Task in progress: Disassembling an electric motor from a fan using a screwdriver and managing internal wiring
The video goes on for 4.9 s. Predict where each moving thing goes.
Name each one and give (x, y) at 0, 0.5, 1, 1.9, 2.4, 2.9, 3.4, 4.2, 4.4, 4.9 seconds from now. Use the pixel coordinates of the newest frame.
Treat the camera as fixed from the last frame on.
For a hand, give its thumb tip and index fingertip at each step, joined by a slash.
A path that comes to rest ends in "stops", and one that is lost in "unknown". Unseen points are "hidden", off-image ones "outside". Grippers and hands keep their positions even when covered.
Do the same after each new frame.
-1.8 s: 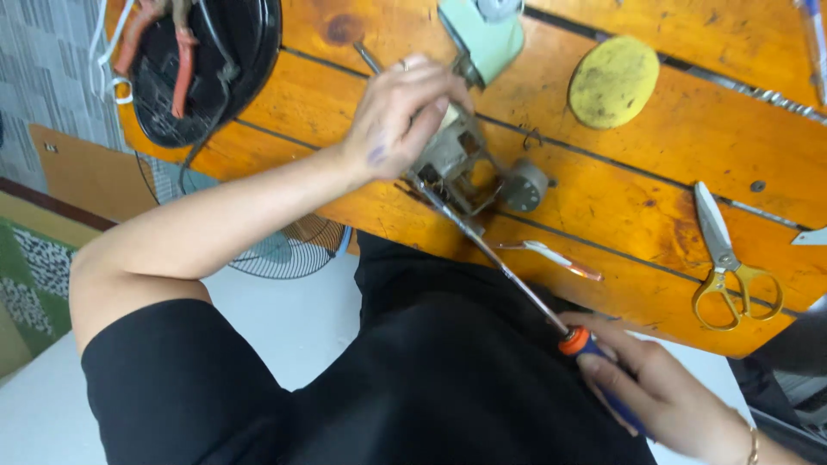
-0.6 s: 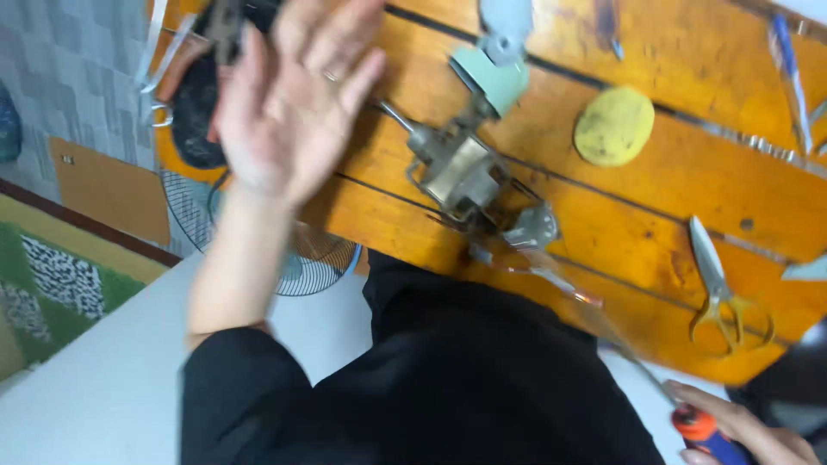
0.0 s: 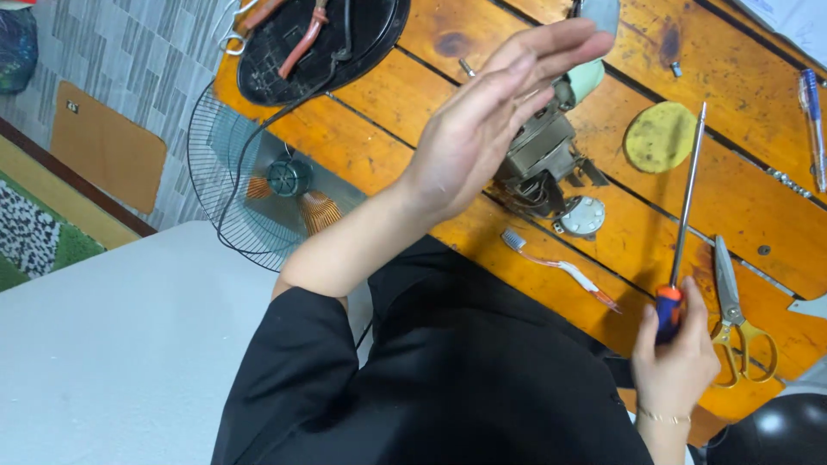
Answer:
left hand: (529, 60)/(589, 28) (577, 164)/(618, 118) (636, 222)/(678, 183) (627, 233)/(676, 209) (634, 228)/(680, 205) (638, 232)/(682, 210) (636, 237)/(678, 214) (622, 210)/(649, 175) (618, 204)/(646, 173) (618, 197)/(645, 175)
right hand: (651, 307)/(690, 281) (653, 280)/(689, 261) (524, 330)/(542, 306) (507, 322)/(515, 289) (528, 317)/(540, 278) (572, 307)/(588, 276) (567, 310)/(582, 285) (560, 332)/(583, 337) (566, 343)/(550, 297) (624, 332)/(620, 284)

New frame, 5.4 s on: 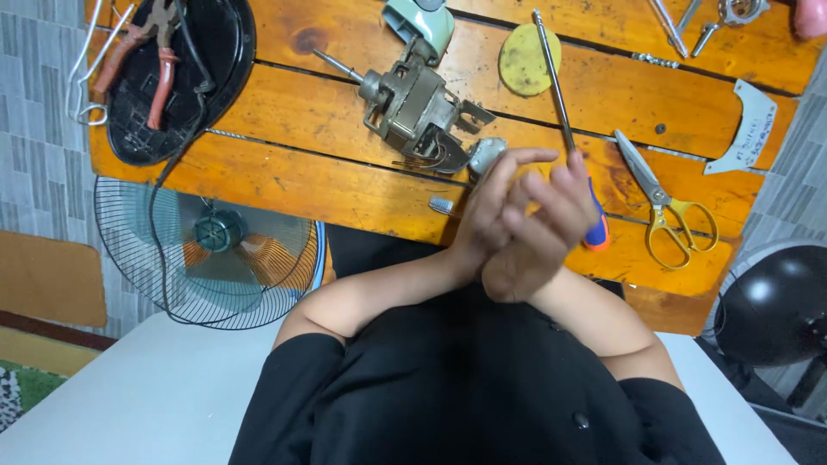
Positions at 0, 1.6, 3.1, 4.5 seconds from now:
left hand: (531, 181)/(551, 157) (507, 189)/(506, 182) (540, 177)/(552, 150) (538, 163)/(561, 127)
right hand: (484, 246)/(501, 183) (600, 236)/(592, 235) (624, 151)/(617, 140) (592, 202)/(592, 201)

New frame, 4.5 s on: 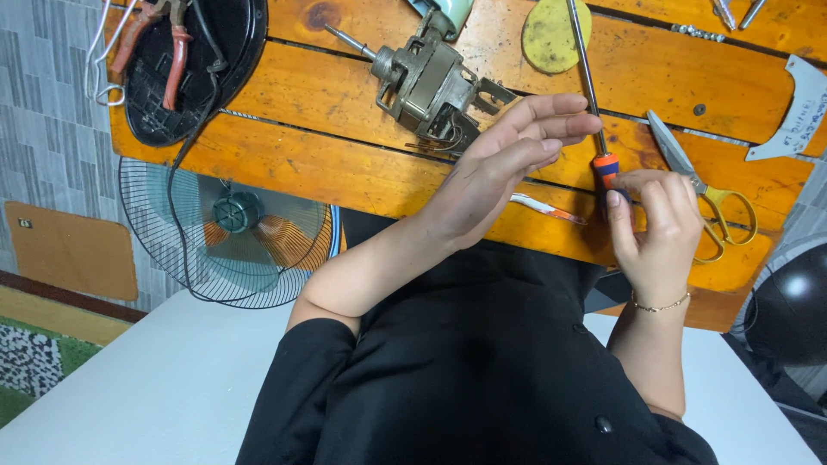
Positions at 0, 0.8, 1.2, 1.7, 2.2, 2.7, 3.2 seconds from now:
long screwdriver with blue and orange handle: (594, 114) (594, 114) (594, 114) (594, 114) (594, 114) (610, 133) (544, 206)
left hand: (556, 145)/(583, 106) (502, 122)/(528, 85) (500, 126)/(526, 92) (278, 290)/(287, 302) (257, 165)/(249, 145) (422, 140)/(370, 68) (440, 147)/(378, 65)
right hand: (615, 189)/(615, 188) (476, 261)/(454, 198) (448, 299)/(429, 236) (537, 242)/(540, 205) (598, 210)/(600, 196) (600, 214)/(628, 203) (599, 270)/(600, 228)

